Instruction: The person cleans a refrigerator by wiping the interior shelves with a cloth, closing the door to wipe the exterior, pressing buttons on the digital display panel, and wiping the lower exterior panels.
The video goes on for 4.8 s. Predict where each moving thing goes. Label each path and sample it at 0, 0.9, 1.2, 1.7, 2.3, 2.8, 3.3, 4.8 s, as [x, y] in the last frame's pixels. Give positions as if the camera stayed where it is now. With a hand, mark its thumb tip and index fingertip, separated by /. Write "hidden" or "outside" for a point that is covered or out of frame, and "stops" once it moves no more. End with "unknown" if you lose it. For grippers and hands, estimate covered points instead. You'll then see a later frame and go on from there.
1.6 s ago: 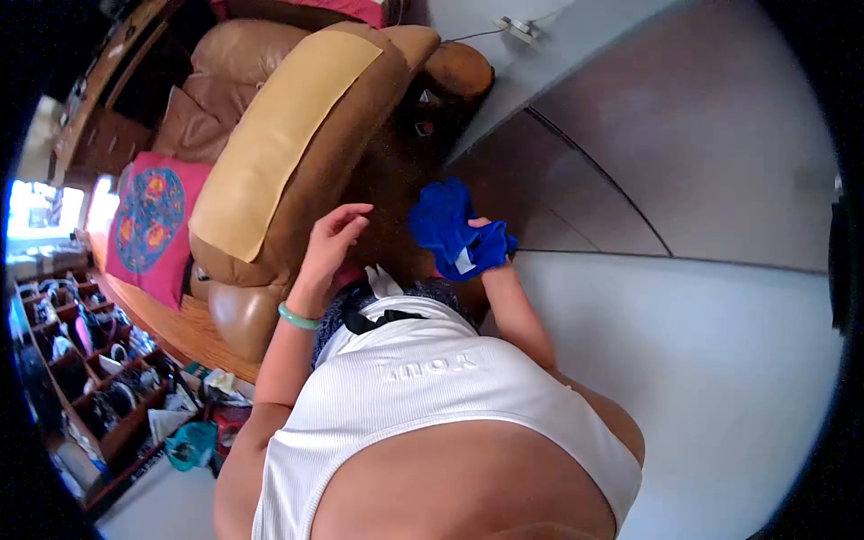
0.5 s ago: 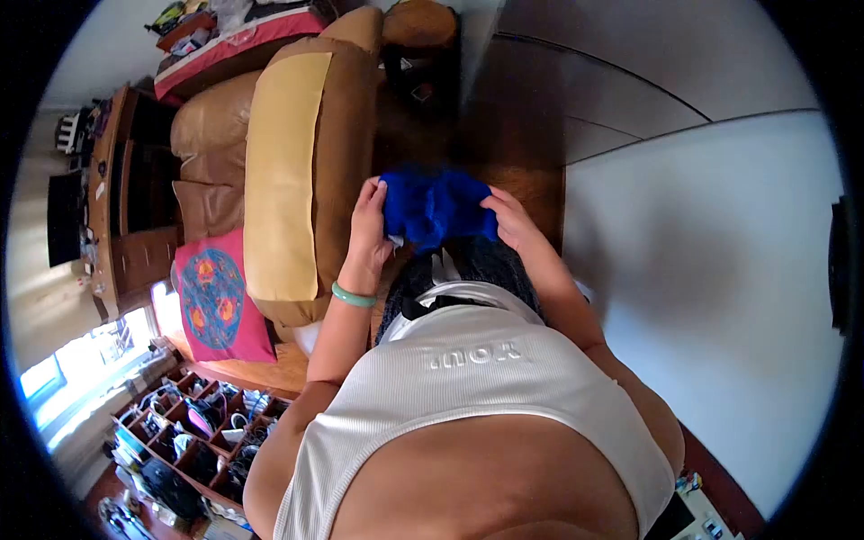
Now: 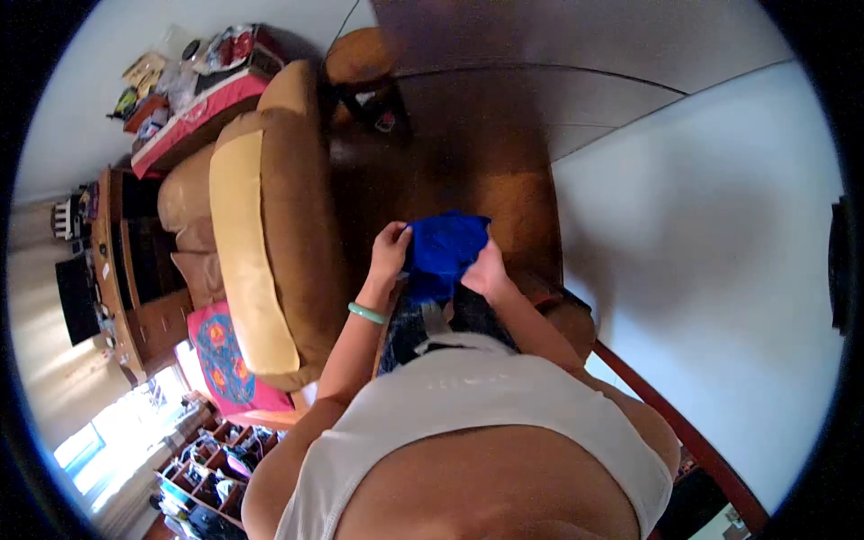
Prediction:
blue cloth: [443, 250] [530, 138] [454, 138] [438, 129] [490, 114] [517, 104] [567, 80] [575, 58]
left hand: [412, 227]/[412, 225] [407, 128]/[388, 112] [406, 125]/[395, 109] [384, 119]/[382, 97] [387, 122]/[375, 97] [382, 118]/[371, 94] [387, 117]/[364, 100] [390, 115]/[380, 97]
right hand: [479, 224]/[450, 221] [515, 135]/[539, 138] [437, 143]/[437, 139] [423, 142]/[419, 136] [471, 130]/[470, 126] [496, 106]/[502, 99] [539, 71]/[560, 71] [547, 58]/[555, 53]

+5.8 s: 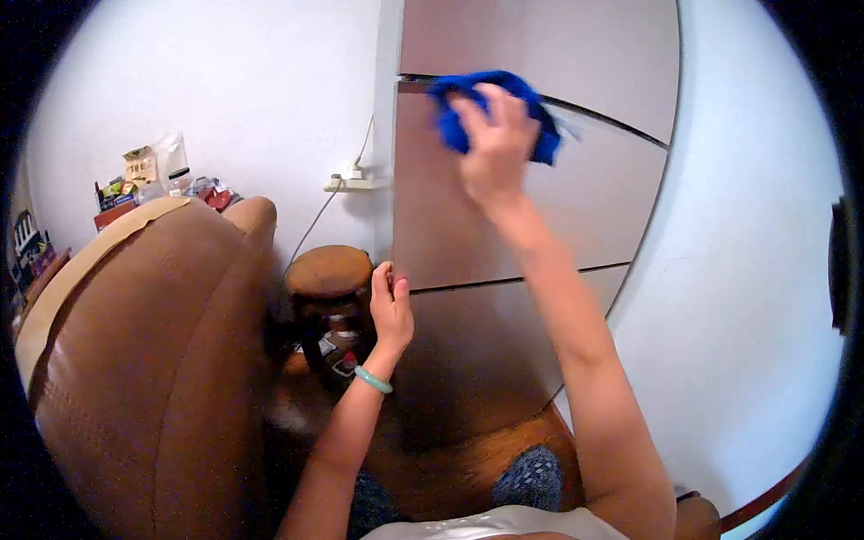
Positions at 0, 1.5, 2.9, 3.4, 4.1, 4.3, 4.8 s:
blue cloth: [494, 113] [464, 138] [428, 138] [437, 165] [455, 69] [459, 68] [522, 32]
left hand: [403, 277]/[391, 263] [403, 278]/[391, 264] [419, 281]/[391, 267] stops
right hand: [468, 126]/[468, 100] [428, 158]/[418, 133] [398, 178]/[396, 173] [413, 199]/[405, 186] [418, 85]/[413, 59] [434, 92]/[421, 63] [483, 38]/[486, 7]

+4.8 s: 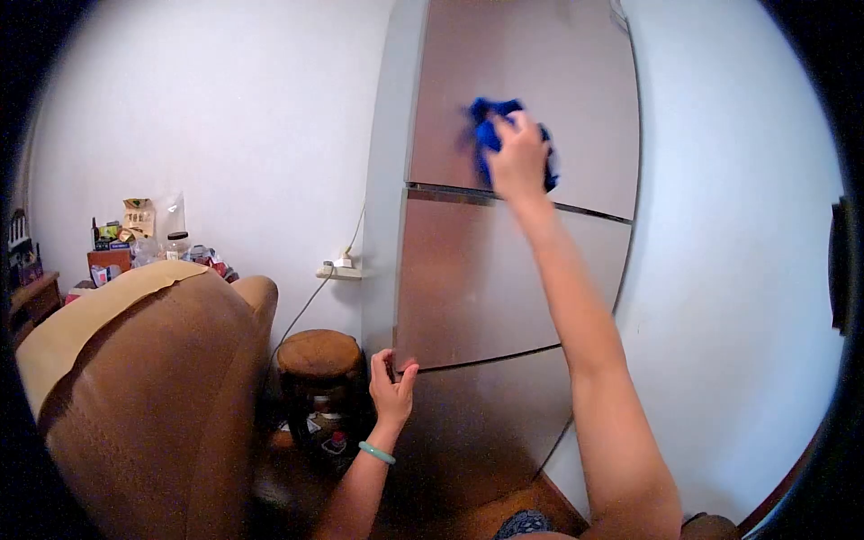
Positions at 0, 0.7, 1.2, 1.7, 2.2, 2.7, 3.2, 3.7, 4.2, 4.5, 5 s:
blue cloth: [510, 142] [485, 149] [440, 157] [441, 272] [470, 376] [472, 438] [562, 419] [567, 448] [588, 420] [529, 494] [498, 512]
left hand: [415, 363]/[391, 352] [416, 365]/[392, 353] [415, 364]/[391, 351] [395, 361]/[394, 350] [386, 394]/[382, 381] [382, 432]/[373, 410] [390, 432]/[382, 410] [401, 435]/[374, 407] [441, 433]/[399, 404] [400, 434]/[372, 408] [444, 442]/[412, 407]
right hand: [479, 147]/[483, 119] [460, 162]/[458, 131] [421, 173]/[411, 172] [425, 295]/[414, 278] [470, 392]/[468, 386] [453, 452]/[460, 445] [543, 421]/[565, 414] [565, 446]/[575, 445] [573, 426]/[587, 419] [534, 490]/[536, 493] [516, 500]/[511, 506]

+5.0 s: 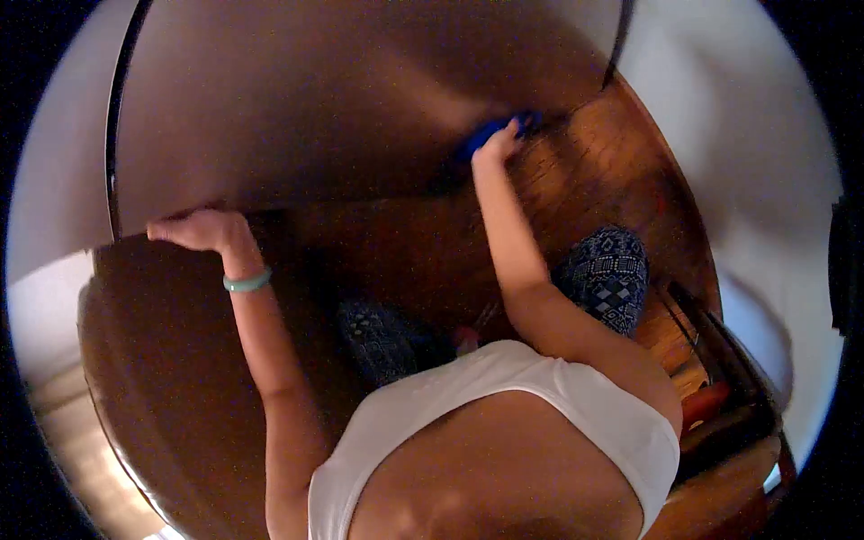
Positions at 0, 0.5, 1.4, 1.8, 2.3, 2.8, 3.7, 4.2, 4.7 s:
blue cloth: [494, 135] [324, 110] [520, 140] [367, 181] [502, 75] [340, 82] [156, 264] [70, 297] [42, 321]
left hand: [144, 233]/[146, 186] [153, 213]/[146, 176] [130, 281]/[123, 245] [117, 280]/[114, 248] [119, 294]/[118, 259] [132, 251]/[134, 218] [95, 259]/[102, 234] [84, 308]/[89, 291] [39, 337]/[45, 316]
right hand: [513, 117]/[520, 122] [308, 146]/[295, 141] [537, 164]/[533, 162] [384, 231]/[362, 207] [467, 86]/[499, 61] [343, 135]/[323, 110] [132, 238]/[141, 210] [38, 262]/[53, 258] [54, 361]/[49, 349]

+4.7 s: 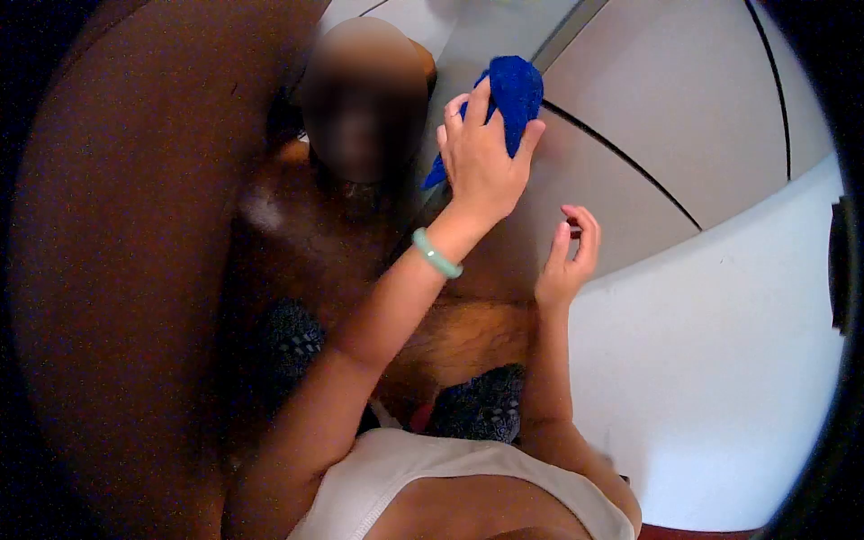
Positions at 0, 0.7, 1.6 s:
blue cloth: [502, 108] [457, 105] outside
lower refrigerator door: [574, 196] [574, 196] [588, 110]
left hand: [532, 134]/[503, 115] [481, 125]/[454, 109] outside
right hand: [563, 225]/[565, 212] [556, 106]/[560, 97] [589, 25]/[652, 12]

